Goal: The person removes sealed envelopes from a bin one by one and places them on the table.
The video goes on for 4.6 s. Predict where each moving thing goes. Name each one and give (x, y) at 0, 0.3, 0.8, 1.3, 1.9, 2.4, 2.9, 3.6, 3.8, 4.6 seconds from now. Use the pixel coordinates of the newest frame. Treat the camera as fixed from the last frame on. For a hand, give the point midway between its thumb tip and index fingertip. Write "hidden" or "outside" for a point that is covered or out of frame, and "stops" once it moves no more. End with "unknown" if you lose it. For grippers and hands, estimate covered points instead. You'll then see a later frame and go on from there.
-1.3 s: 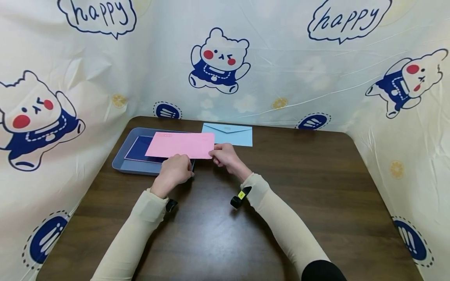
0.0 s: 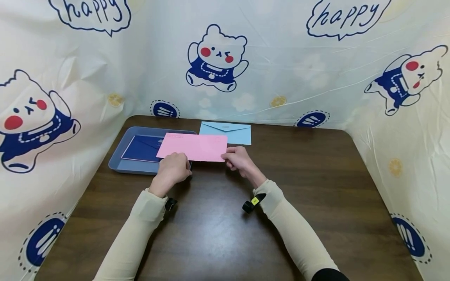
pink envelope: (194, 147) (198, 147) (203, 149) (209, 150) (214, 151) (218, 152) (221, 153) (224, 154) stops
right hand: (214, 157) (217, 157) (222, 159) (227, 160) (233, 162) (238, 164) (241, 163) (245, 165) stops

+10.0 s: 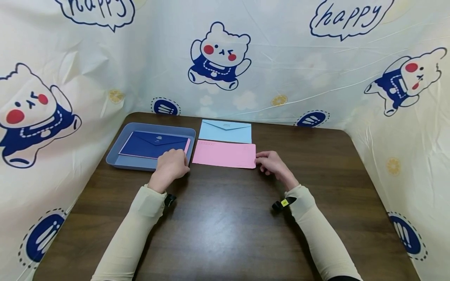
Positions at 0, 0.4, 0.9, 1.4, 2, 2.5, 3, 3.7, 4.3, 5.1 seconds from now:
right hand: (248, 159) (250, 159) (246, 162) (239, 169) (238, 169) (239, 169) (238, 169) (239, 168) (238, 166) (235, 166)

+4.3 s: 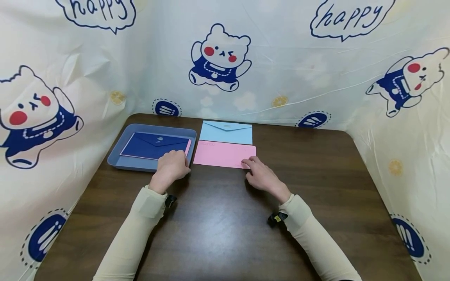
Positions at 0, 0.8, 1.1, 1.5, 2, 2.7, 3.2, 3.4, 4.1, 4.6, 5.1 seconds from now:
left hand: (180, 170) (181, 170) (181, 162) (172, 154) (154, 146) (134, 138) (126, 135) (127, 135) (123, 134) (127, 135) (128, 137)
right hand: (238, 167) (235, 167) (233, 164) (230, 162) (227, 159) (222, 152) (211, 146) (205, 145) (182, 143) (176, 145) (172, 147)

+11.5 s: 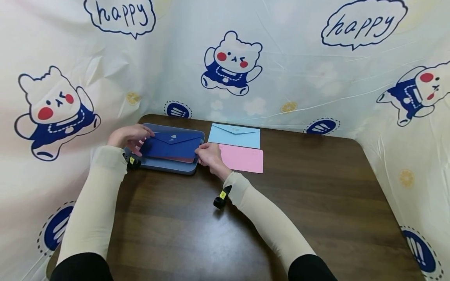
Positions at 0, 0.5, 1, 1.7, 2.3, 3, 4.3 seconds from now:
dark blue envelope: (172, 144) (175, 144) (180, 145) (185, 148) (192, 151) (197, 153) (206, 153)
left hand: (143, 137) (147, 137) (150, 139) (155, 142) (161, 143) (167, 147) (176, 148)
right hand: (189, 150) (193, 151) (199, 152) (205, 155) (212, 157) (218, 161) (226, 162)

